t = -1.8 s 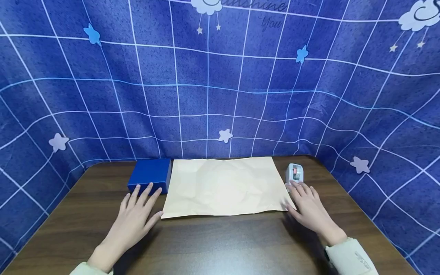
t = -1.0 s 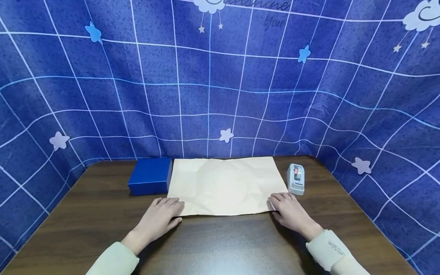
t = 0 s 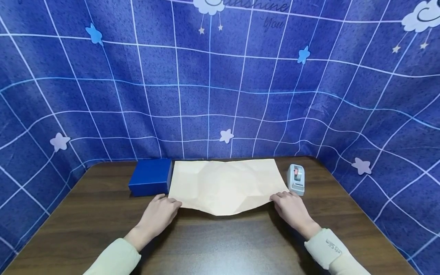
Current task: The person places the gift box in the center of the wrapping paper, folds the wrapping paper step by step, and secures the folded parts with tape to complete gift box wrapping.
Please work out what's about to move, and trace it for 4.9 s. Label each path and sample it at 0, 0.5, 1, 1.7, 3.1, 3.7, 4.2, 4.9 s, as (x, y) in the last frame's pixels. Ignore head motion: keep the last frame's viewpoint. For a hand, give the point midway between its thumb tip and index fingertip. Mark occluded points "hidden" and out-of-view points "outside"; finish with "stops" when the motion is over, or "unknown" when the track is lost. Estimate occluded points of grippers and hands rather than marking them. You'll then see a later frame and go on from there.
sheet of wrapping paper: (225, 186) (227, 181) (226, 198) (228, 213) stops
left hand: (172, 209) (169, 194) (166, 216) (167, 250) (175, 227) (159, 199) (136, 186) (131, 184)
right hand: (269, 201) (275, 192) (278, 213) (277, 242) (265, 212) (222, 186) (193, 183) (168, 181)

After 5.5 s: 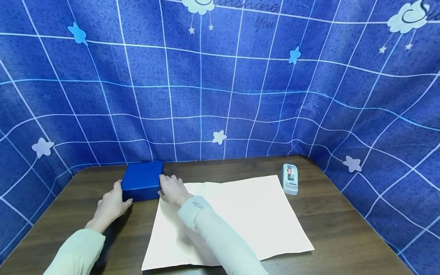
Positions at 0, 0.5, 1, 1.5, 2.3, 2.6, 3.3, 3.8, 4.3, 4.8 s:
blue gift box: (142, 181) (140, 183) (139, 184) (136, 174) (168, 174) (184, 179) (221, 193) (228, 203) (229, 206) (229, 206)
left hand: (120, 190) (122, 192) (120, 193) (118, 184) (149, 183) (165, 187) (200, 201) (207, 210) (207, 214) (205, 215)
right hand: (155, 185) (154, 184) (152, 185) (150, 173) (180, 174) (197, 180) (231, 196) (239, 206) (241, 210) (240, 211)

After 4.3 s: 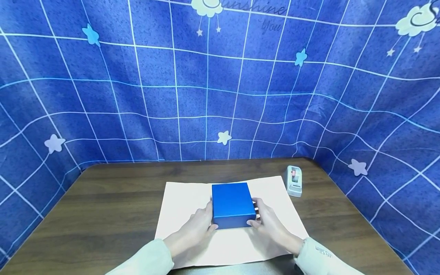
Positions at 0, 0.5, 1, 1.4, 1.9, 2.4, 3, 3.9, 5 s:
sheet of wrapping paper: (230, 231) (230, 231) (223, 229) (212, 228) (206, 227) stops
blue gift box: (233, 205) (233, 206) (227, 203) (215, 201) (207, 200) (208, 200) (202, 201) stops
left hand: (211, 212) (209, 213) (202, 211) (192, 210) (185, 208) (186, 209) (189, 198) (191, 197) unknown
right hand: (244, 209) (243, 211) (237, 208) (227, 207) (220, 206) (222, 208) (244, 197) (268, 200) unknown

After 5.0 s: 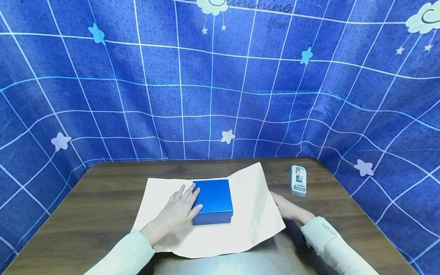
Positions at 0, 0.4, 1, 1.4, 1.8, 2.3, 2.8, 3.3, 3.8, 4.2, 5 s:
sheet of wrapping paper: (210, 227) (210, 227) (208, 227) (206, 228) (205, 227) (205, 227) (205, 227) (205, 223) (206, 221) stops

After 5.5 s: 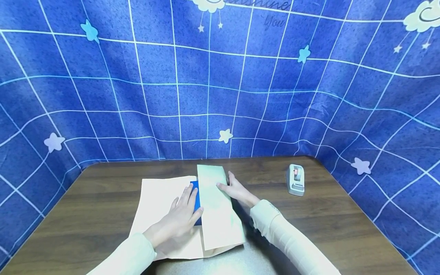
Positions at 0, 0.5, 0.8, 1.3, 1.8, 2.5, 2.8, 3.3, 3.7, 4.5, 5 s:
right hand: (219, 177) (220, 174) (220, 173) (222, 170) (221, 168) (218, 172) (217, 173) (223, 190) (224, 195) (224, 211) (227, 225)

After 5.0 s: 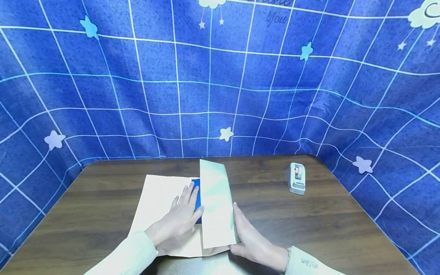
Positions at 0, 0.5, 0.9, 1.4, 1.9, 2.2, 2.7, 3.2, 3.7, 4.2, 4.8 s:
right hand: (227, 224) (230, 220) (232, 221) (233, 221) (233, 224) (227, 232) (229, 213) (226, 212) (227, 212) (228, 205) (227, 195)

